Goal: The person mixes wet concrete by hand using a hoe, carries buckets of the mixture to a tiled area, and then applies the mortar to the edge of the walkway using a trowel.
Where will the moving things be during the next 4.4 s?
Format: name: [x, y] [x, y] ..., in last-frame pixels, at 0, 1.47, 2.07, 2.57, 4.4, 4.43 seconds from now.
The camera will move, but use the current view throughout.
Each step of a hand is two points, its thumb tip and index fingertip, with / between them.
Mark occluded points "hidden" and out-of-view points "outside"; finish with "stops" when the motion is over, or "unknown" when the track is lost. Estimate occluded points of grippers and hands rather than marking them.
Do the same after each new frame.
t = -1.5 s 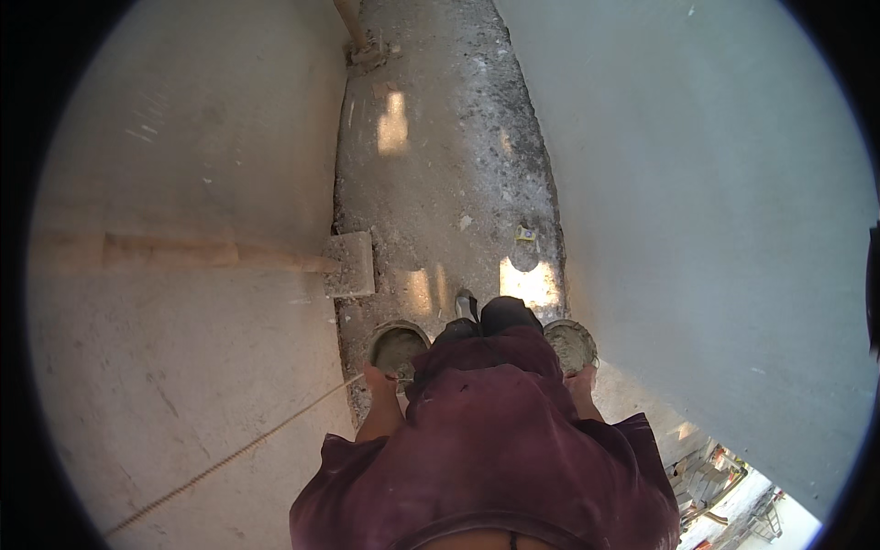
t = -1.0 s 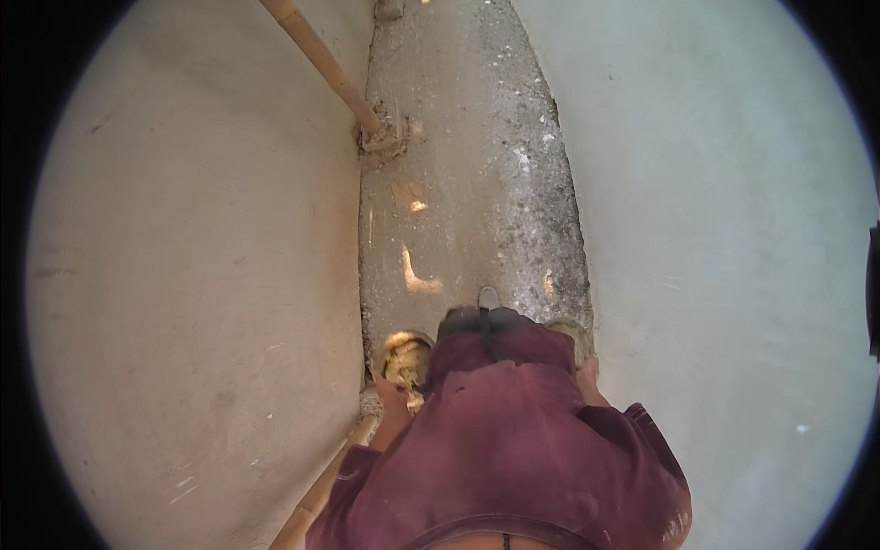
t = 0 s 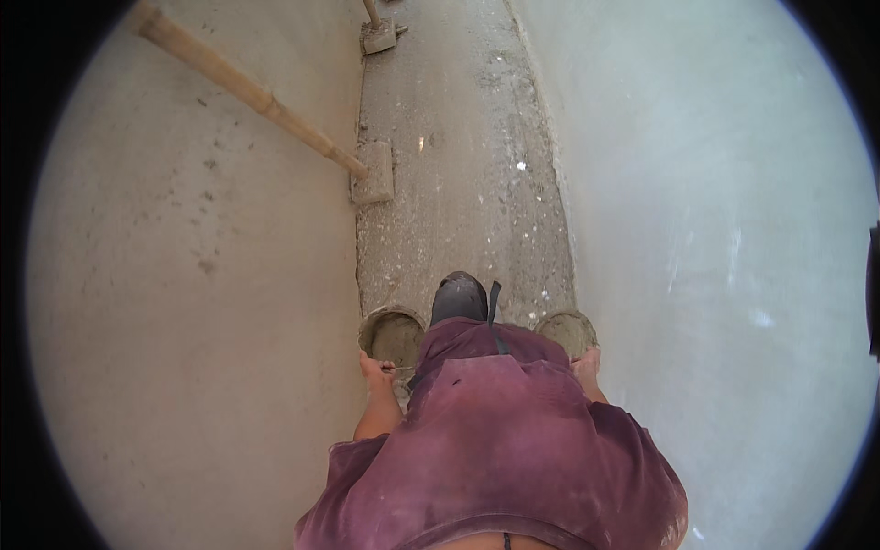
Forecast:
mortar bucket with wire handle: [393, 338] outside outside outside outside outside
mortar bucket with wire handle: [567, 338] outside outside outside outside outside
left hand: [355, 347]/[373, 353] outside outside outside outside outside
right hand: [590, 346]/[586, 351] outside outside outside outside outside

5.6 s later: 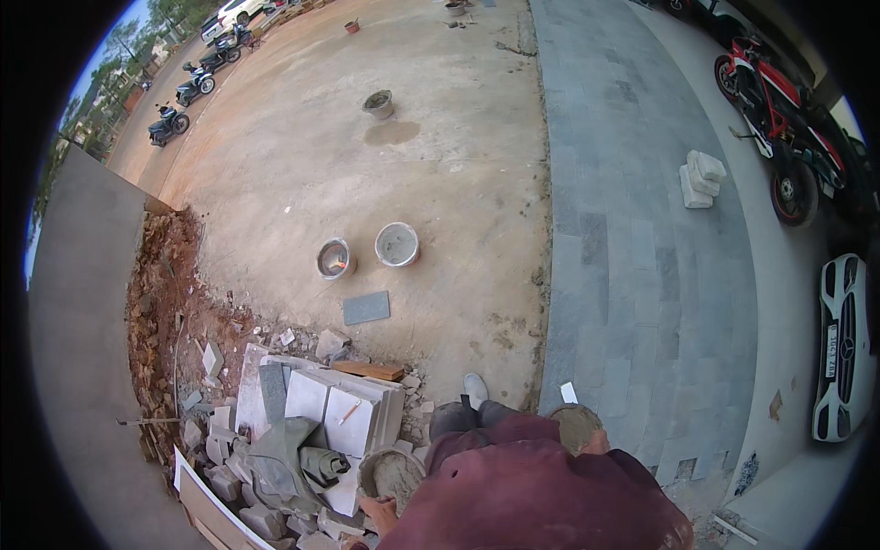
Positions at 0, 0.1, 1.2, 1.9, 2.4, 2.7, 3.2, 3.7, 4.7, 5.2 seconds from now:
mortar bucket with wire handle: [393, 478] [384, 423] [381, 147] [411, 66] [429, 44] [445, 37] [441, 29] [439, 28] [494, 24] [501, 28]
mortar bucket with wire handle: [573, 428] [570, 390] [521, 161] [521, 64] [499, 45] [489, 28] [484, 11] stops
left hand: [357, 492]/[373, 496] [346, 438]/[363, 440] [351, 148]/[361, 148] [391, 62]/[400, 67] [417, 41]/[421, 43] [434, 35]/[437, 37] [431, 27]/[434, 28] [432, 25]/[434, 25] [484, 17]/[482, 17] [494, 24]/[492, 25]
right hand: [593, 429]/[591, 436] [590, 400]/[588, 408] [537, 158]/[536, 163] [531, 52]/[532, 58] [500, 39]/[503, 43] [490, 22]/[494, 24] [485, 3]/[487, 5] [483, 14]/[485, 15] [517, 54]/[520, 55] [522, 38]/[527, 42]

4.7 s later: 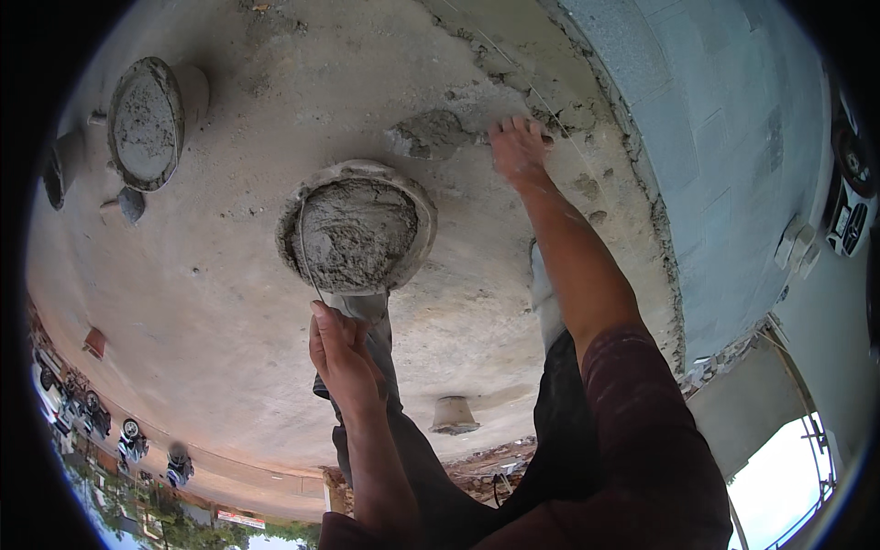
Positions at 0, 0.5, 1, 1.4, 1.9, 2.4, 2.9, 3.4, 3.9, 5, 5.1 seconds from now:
mortar bucket with wire handle: [357, 230] [516, 292] [505, 311] [481, 274] [489, 273] [512, 286] [501, 277] [487, 266] [467, 262] [516, 299] [518, 302]
mortar trowel with reddish handle: [461, 136] [613, 228] [558, 262] [499, 248] [516, 287] [548, 291] [609, 251] [628, 145] [621, 144] [558, 265] [551, 297]
left hand: [310, 306]/[339, 333] [483, 326]/[499, 347] [451, 342]/[465, 340] [410, 313]/[414, 308] [411, 313]/[406, 303] [441, 322]/[435, 314] [428, 327]/[426, 316] [417, 320]/[409, 308] [408, 315]/[407, 307] [447, 318]/[451, 312] [451, 316]/[454, 311]
right hand: [499, 148]/[497, 129] [633, 278]/[640, 262] [601, 291]/[609, 270] [545, 267]/[554, 245] [547, 309]/[556, 287] [580, 312]/[588, 304] [633, 285]/[633, 283] [645, 188]/[655, 174] [641, 190]/[649, 168] [603, 297]/[606, 274] [588, 321]/[590, 304]

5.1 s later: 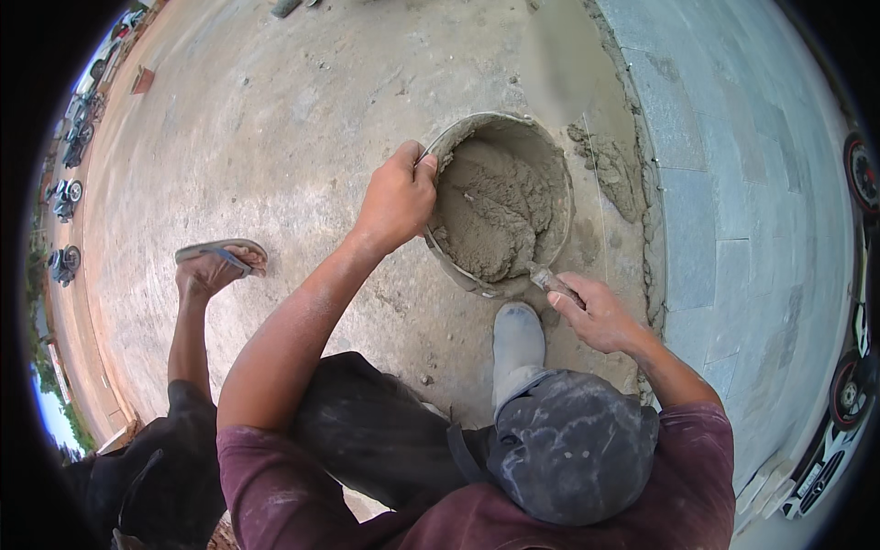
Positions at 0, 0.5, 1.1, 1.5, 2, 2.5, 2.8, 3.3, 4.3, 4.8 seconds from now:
mortar bucket with wire handle: [496, 205] [496, 200] [504, 205] [496, 203] [470, 198] [457, 201] [455, 201] [457, 200] [458, 196] [455, 203]
mortar trowel with reddish handle: [521, 257] [517, 264] [529, 267] [572, 252] [658, 217] [650, 208] [649, 214] [654, 218] [650, 203] [641, 229]
left hand: [431, 155]/[429, 171] [430, 151]/[419, 164] [436, 169]/[425, 184] [410, 164]/[400, 175] [380, 166]/[375, 174] [377, 170]/[375, 184] [367, 169]/[363, 180] [376, 171]/[374, 184] [370, 165]/[370, 178] [370, 170]/[366, 180]
right hand: [558, 294]/[561, 291] [559, 295]/[564, 314] [577, 287]/[582, 308] [617, 290]/[616, 311] [657, 261]/[673, 244] [653, 255]/[666, 234] [649, 265]/[662, 240] [650, 275]/[663, 251] [645, 255]/[658, 230] [640, 278]/[653, 251]

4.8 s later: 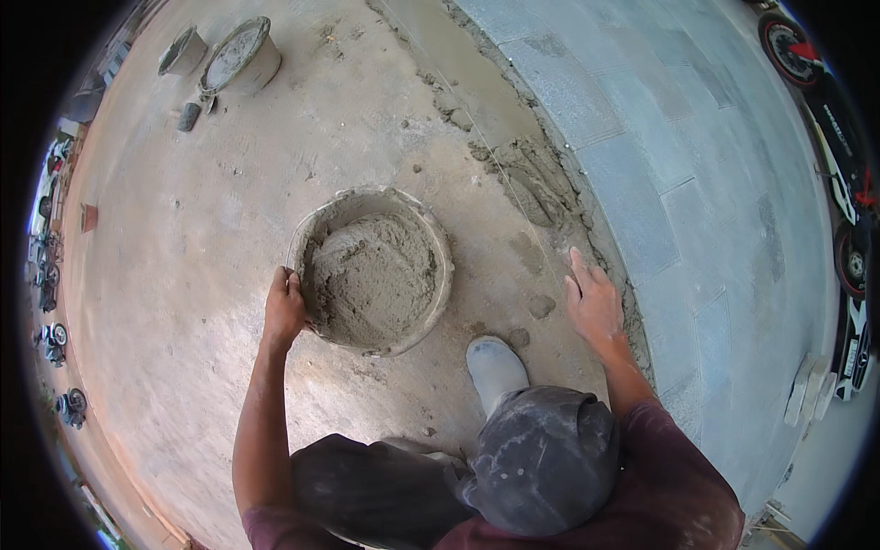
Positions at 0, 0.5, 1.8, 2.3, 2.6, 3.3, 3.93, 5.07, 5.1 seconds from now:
mortar bucket with wire handle: [371, 271] [366, 270] [377, 261] [369, 268] [374, 265] [379, 265] [375, 269] [385, 256] [390, 254]
mortar trowel with reddish handle: [553, 227] [545, 205] [539, 166] [537, 185] [536, 154] [540, 158] [536, 166] [516, 125] [525, 128]
left hand: [294, 269]/[296, 277] [290, 269]/[294, 277] [303, 264]/[305, 271] [295, 268]/[300, 277] [297, 265]/[302, 273] [304, 265]/[308, 273] [295, 272]/[298, 278] [312, 255]/[316, 263] [316, 252]/[321, 260]
right hand: [569, 276]/[575, 243] [563, 253]/[569, 223] [558, 197]/[554, 204] [551, 221]/[557, 216] [544, 186]/[551, 184] [554, 184]/[559, 196] [549, 190]/[553, 202] [533, 150]/[542, 163] [537, 152]/[546, 164]

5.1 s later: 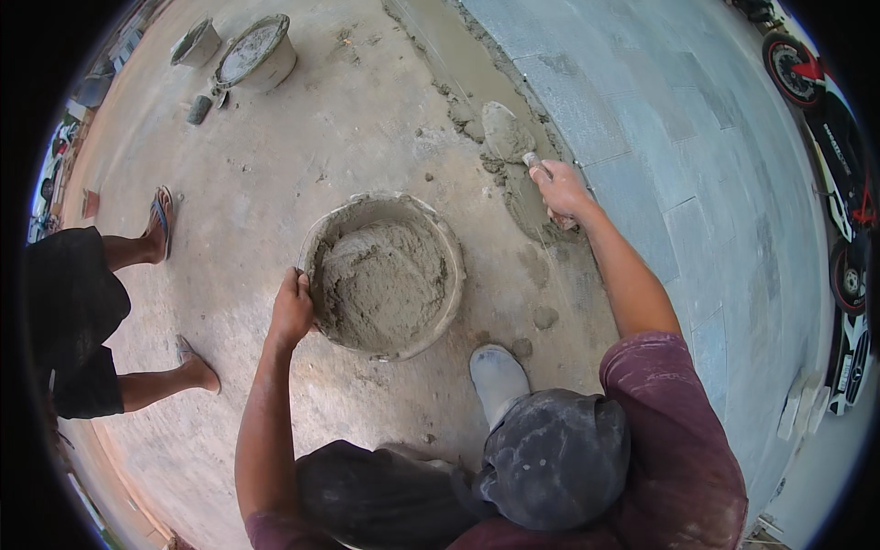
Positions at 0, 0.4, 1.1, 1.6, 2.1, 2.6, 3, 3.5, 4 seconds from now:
mortar bucket with wire handle: [381, 276] [342, 294] [340, 294] [363, 291] [361, 289] [363, 288] [372, 291] [368, 287] [361, 287]
mortar trowel with reddish handle: [520, 147] [534, 205] [512, 175] [538, 180] [504, 157] [515, 220] [403, 316] [468, 232] [535, 164]
left hand: [304, 273]/[309, 282] [266, 297]/[273, 303] [265, 295]/[271, 302] [291, 289]/[297, 296] [285, 289]/[290, 296] [282, 287]/[285, 297] [295, 282]/[295, 289] [290, 289]/[294, 299] [286, 290]/[292, 299]
right hand: [532, 172]/[541, 185] [555, 245]/[554, 249] [529, 207]/[531, 223] [549, 206]/[552, 219] [516, 182]/[525, 193] [537, 263]/[538, 233] [458, 339]/[451, 311] [519, 275]/[515, 257] [545, 211]/[559, 199]

